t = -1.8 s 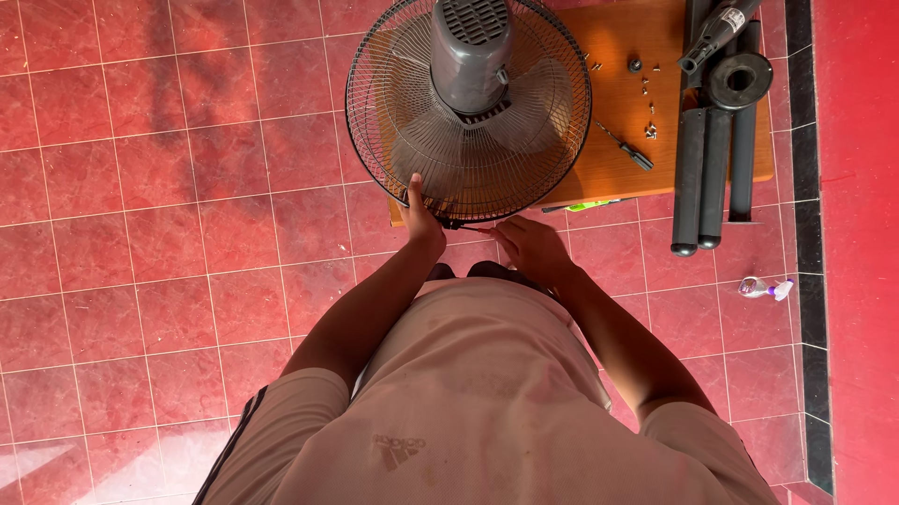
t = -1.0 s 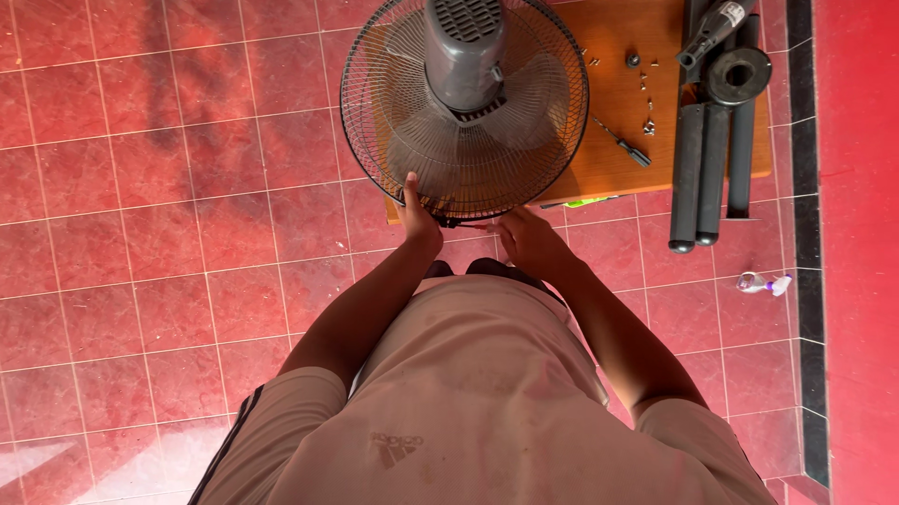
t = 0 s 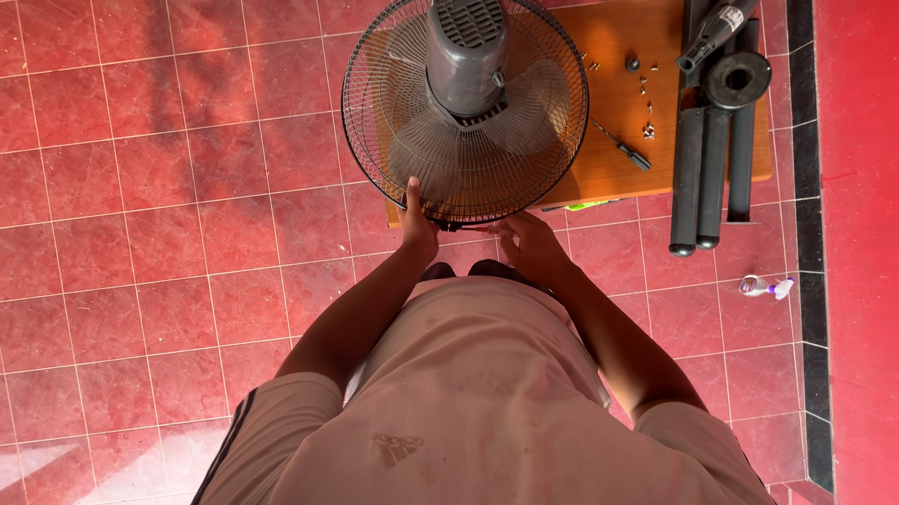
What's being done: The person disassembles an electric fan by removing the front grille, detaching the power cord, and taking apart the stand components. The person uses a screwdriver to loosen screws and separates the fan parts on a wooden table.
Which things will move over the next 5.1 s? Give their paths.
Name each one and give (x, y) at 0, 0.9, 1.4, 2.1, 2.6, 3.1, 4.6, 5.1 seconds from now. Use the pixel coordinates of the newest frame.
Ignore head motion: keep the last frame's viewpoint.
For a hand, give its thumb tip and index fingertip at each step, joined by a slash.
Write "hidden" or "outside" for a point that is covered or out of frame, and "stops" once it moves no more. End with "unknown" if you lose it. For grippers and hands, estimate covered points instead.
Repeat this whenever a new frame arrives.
left hand: (415, 182)/(411, 181) (441, 225)/(442, 231) (444, 225)/(446, 231) stops
right hand: (501, 232)/(495, 226) (488, 242)/(484, 234) (491, 246)/(490, 240) (489, 243)/(487, 237) (498, 246)/(495, 233) (494, 246)/(490, 221) (489, 242)/(492, 235) (486, 245)/(489, 230)

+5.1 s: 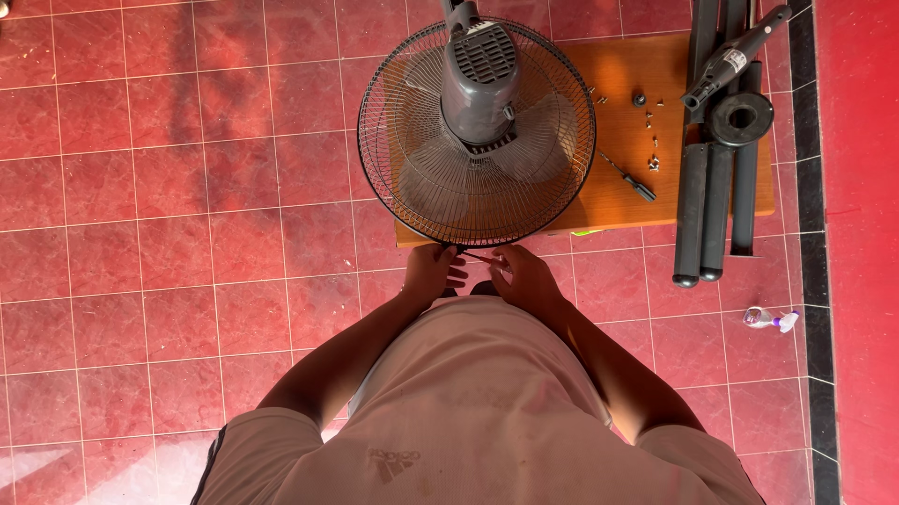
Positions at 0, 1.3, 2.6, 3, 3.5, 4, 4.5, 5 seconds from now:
right hand: (493, 269)/(497, 254) (503, 264)/(497, 260) (504, 262)/(508, 263) (501, 268)/(505, 259) (501, 270)/(503, 264) (502, 266)/(506, 263) (479, 253)/(489, 269) (475, 252)/(482, 264)

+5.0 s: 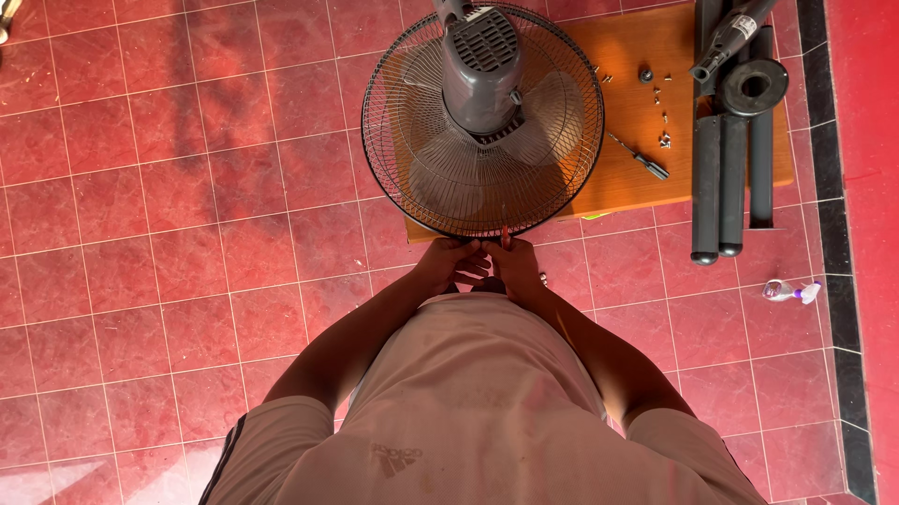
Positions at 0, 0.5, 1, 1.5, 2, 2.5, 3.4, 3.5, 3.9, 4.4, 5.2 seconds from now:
small red screwdriver: (506, 238) (507, 237) (504, 242) (518, 253) stops
right hand: (487, 244)/(495, 255) (488, 244)/(499, 256) (494, 246)/(496, 258) (525, 262)/(528, 258) (526, 260)/(529, 259) (525, 261)/(524, 258) (524, 259)/(524, 256) (524, 259)/(525, 255) (526, 260)/(529, 259) (522, 266)/(515, 257) (525, 259)/(518, 252)

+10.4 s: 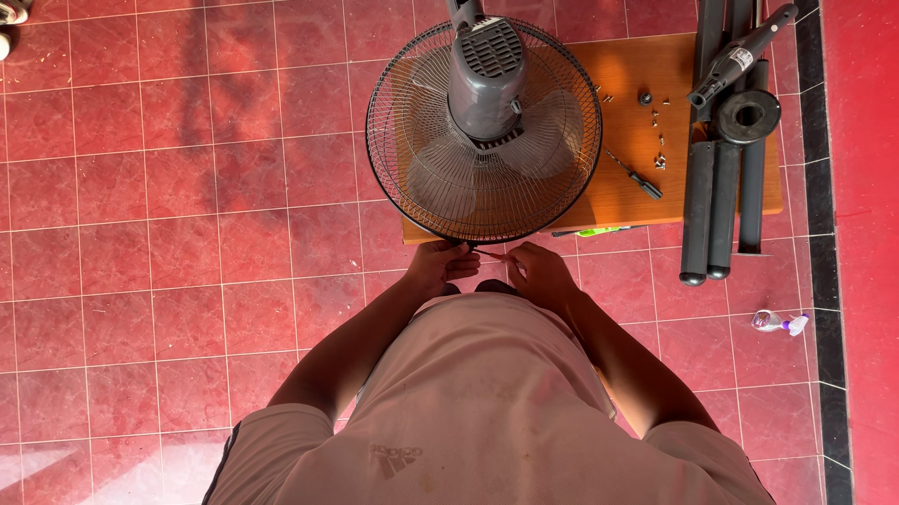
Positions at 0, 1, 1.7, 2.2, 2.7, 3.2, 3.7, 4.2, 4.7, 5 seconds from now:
small red screwdriver: (499, 257) (498, 254) (497, 255) (498, 255) (499, 253) (500, 253) (499, 254) (501, 256) (540, 161) (535, 160)
thin black grille rim ring: (468, 245) (467, 246) (468, 245) (467, 246) (468, 246) (469, 246) (468, 247) (436, 244) (377, 153) (376, 153)
left hand: (463, 245)/(468, 249) (462, 245)/(465, 247) (461, 245)/(464, 247) (460, 245)/(464, 247) (462, 245)/(463, 246) (462, 245)/(465, 246) (462, 246)/(465, 248) (460, 241)/(465, 241) (391, 176)/(395, 185) (389, 171)/(393, 188)
right hand: (508, 265)/(508, 260) (510, 262)/(509, 255) (506, 260)/(503, 258) (507, 259)/(505, 257) (509, 259)/(507, 256) (508, 263)/(508, 246) (508, 258)/(510, 252) (516, 261)/(513, 255) (547, 161)/(549, 153) (545, 158)/(547, 151)

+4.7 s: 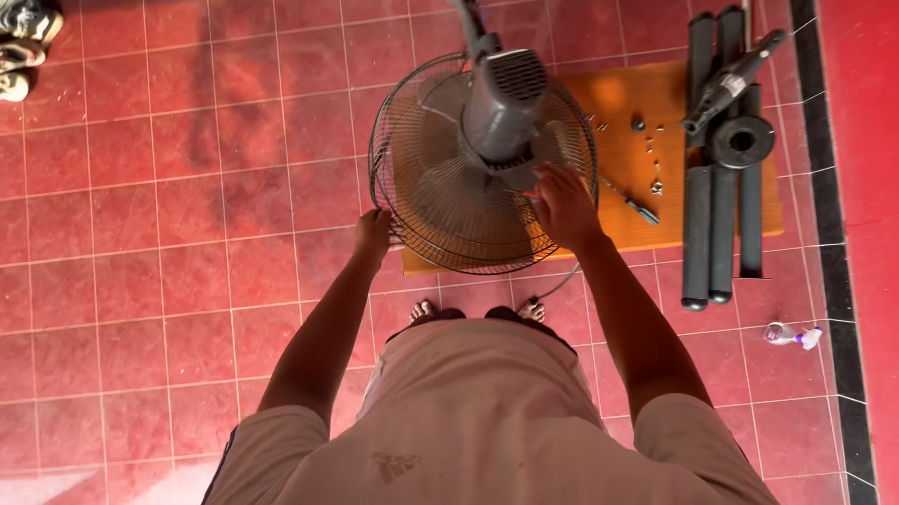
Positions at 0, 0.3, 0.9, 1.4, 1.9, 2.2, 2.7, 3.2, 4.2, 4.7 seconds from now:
grey fan head with wire grille: (489, 151) (485, 154) (486, 156) (487, 155) (486, 154) (487, 154) (487, 160) (485, 168) stops
small red screwdriver: (532, 196) (527, 197) (525, 200) (526, 199) (525, 208) (516, 235) (509, 258) (508, 266) (601, 285) (559, 305)
thin black grille rim ring: (374, 189) (372, 191) (371, 192) (369, 191) (366, 191) (362, 187) (361, 191) (356, 197) (371, 215) (370, 216)
left hand: (388, 211)/(393, 219) (385, 207)/(391, 223) (372, 212)/(387, 224) (372, 211)/(384, 217) (371, 215)/(381, 217) (375, 216)/(385, 218) (376, 224)/(386, 227) (375, 234)/(386, 236) (390, 255)/(395, 252) (394, 259)/(399, 259)
right hand: (539, 196)/(540, 188) (536, 195)/(538, 188) (537, 198)/(537, 191) (537, 199)/(535, 191) (514, 227)/(530, 187) (506, 266)/(528, 226) (507, 246)/(520, 239) (496, 278)/(517, 255) (578, 279)/(588, 282) (538, 308)/(535, 309)

